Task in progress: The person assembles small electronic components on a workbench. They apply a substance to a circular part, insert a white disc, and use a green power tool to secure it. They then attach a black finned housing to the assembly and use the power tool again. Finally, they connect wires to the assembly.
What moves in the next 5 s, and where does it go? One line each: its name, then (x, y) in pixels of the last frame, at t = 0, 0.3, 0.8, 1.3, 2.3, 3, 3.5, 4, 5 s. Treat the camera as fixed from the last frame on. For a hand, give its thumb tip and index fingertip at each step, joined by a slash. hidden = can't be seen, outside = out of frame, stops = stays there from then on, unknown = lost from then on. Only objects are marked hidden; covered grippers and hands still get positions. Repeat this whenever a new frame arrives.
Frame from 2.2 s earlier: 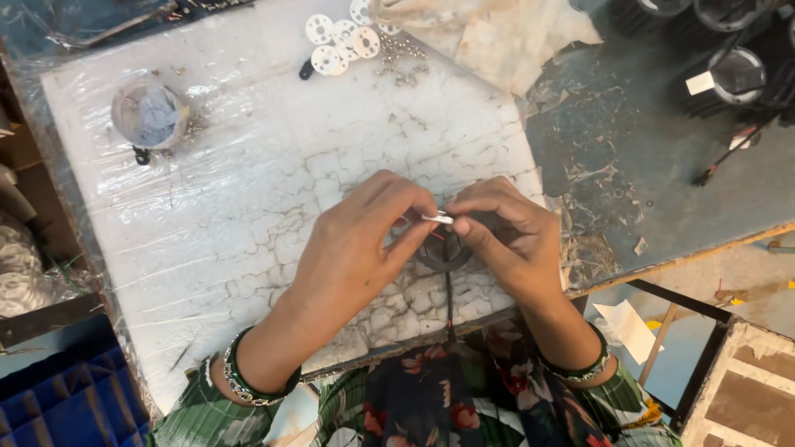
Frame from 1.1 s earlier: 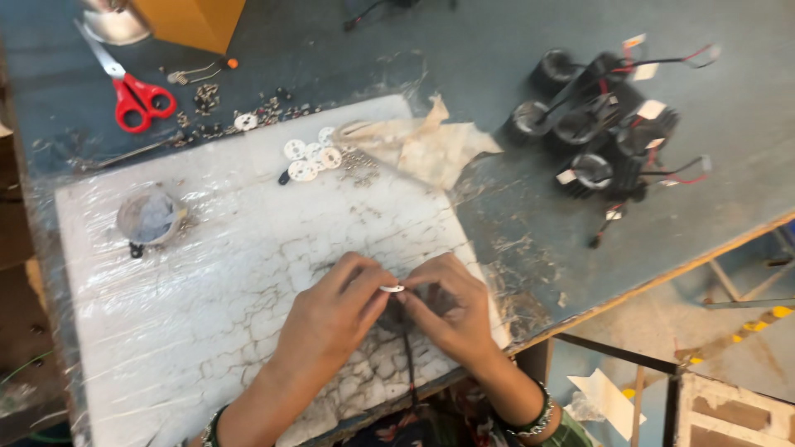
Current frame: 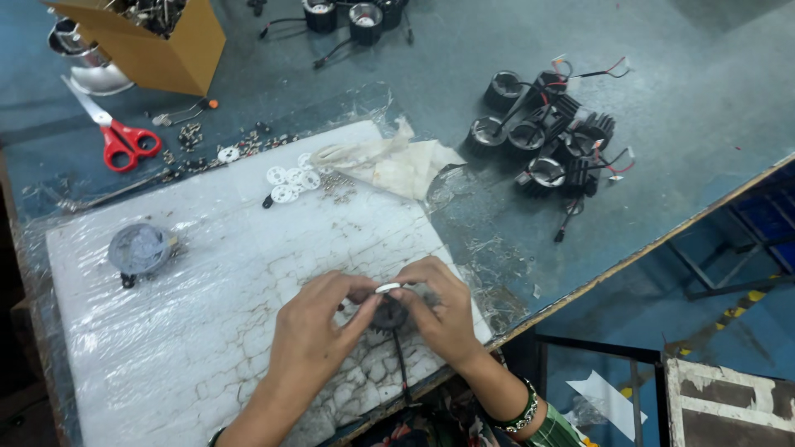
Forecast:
white disc: (388, 287) (404, 285) (410, 293) (408, 301) (399, 310) (404, 311) (403, 309) (403, 307) (407, 296)
left hand: (376, 302)/(371, 285) (395, 303)/(390, 282) (394, 309)/(394, 283) (397, 311)/(387, 296) (389, 315)/(383, 307) (395, 317)/(386, 305) (393, 313)/(386, 306) (396, 316)/(387, 304) (400, 310)/(394, 297)
right hand: (398, 290)/(401, 281) (410, 285)/(413, 277) (419, 293)/(424, 283) (418, 299)/(420, 288) (409, 313)/(409, 306) (411, 316)/(413, 309) (408, 314)/(411, 304) (412, 310)/(412, 304) (416, 298)/(417, 290)

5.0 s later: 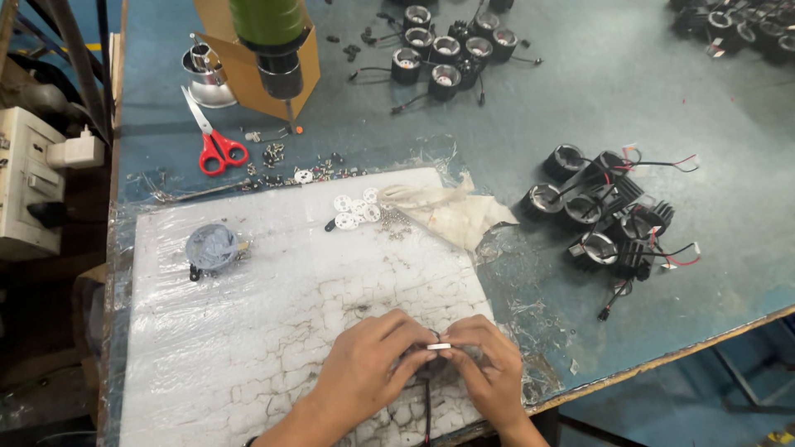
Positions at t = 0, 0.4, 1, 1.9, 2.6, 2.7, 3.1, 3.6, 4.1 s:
left hand: (431, 360)/(427, 346) (424, 359)/(426, 347) (425, 360)/(424, 348) (429, 359)/(418, 360) (420, 345)/(419, 339) (421, 347)/(419, 340) (426, 347)/(421, 337) stops

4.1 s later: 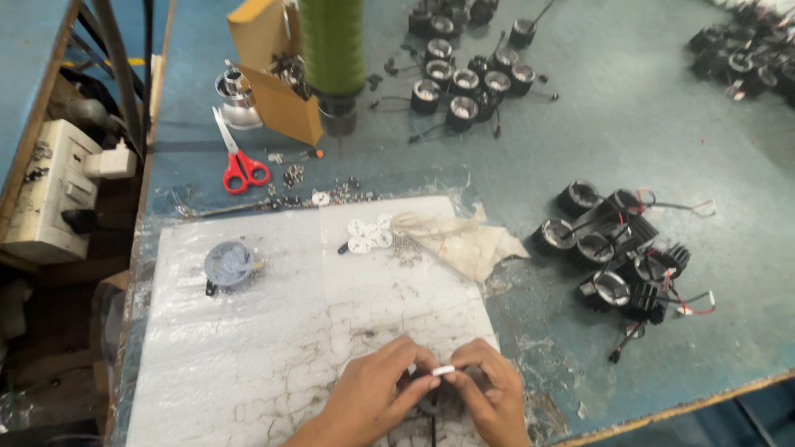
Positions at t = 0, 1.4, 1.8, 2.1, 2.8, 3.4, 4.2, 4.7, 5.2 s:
white disc: (443, 370) (397, 366) (401, 358) (409, 361) (425, 360) stops
black round housing with cable: (435, 391) (393, 400) (399, 369) stops
thin applicator stick: (252, 266) (252, 266) (252, 266) (252, 266) (243, 252) (242, 256) (230, 251) (252, 257) (262, 254)
left hand: (434, 382)/(428, 370) (387, 374)/(381, 360) (389, 367)/(381, 355) (400, 367)/(392, 356) (415, 369)/(408, 362) (416, 370)/(409, 363) (416, 367)/(409, 361) stops
right hand: (450, 371)/(456, 366) (384, 419)/(398, 358) (394, 388)/(403, 336) (445, 325)/(432, 289) (279, 241)/(269, 241) (285, 241)/(273, 249) (265, 233)/(263, 230) (289, 240)/(283, 241) (289, 238)/(289, 241)

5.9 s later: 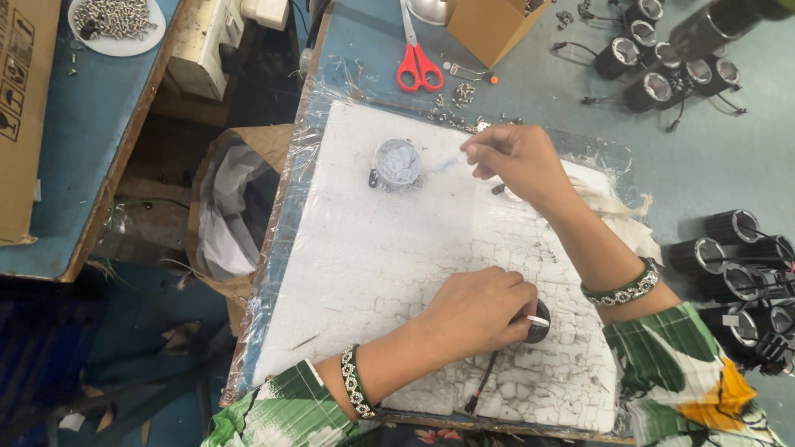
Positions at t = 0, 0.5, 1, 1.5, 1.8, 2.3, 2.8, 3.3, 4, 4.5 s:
white disc: (538, 320) (535, 319) (525, 336) (528, 342) stops
thin applicator stick: (450, 163) (504, 177) (598, 329) (550, 348) (546, 351) (545, 355) (556, 349) (557, 352) (561, 352) (554, 339)
left hand: (524, 322)/(519, 314) (521, 320)/(517, 311) (507, 337)/(508, 326) (510, 341)/(509, 332) stops
right hand: (473, 152)/(467, 152) (532, 184)/(525, 175) (619, 345)/(626, 340) (569, 365)/(581, 360) (564, 366)/(575, 363) (570, 372)/(568, 365) (578, 359)/(585, 358) (582, 365)/(586, 361) (585, 361)/(590, 355) (581, 353)/(585, 346)

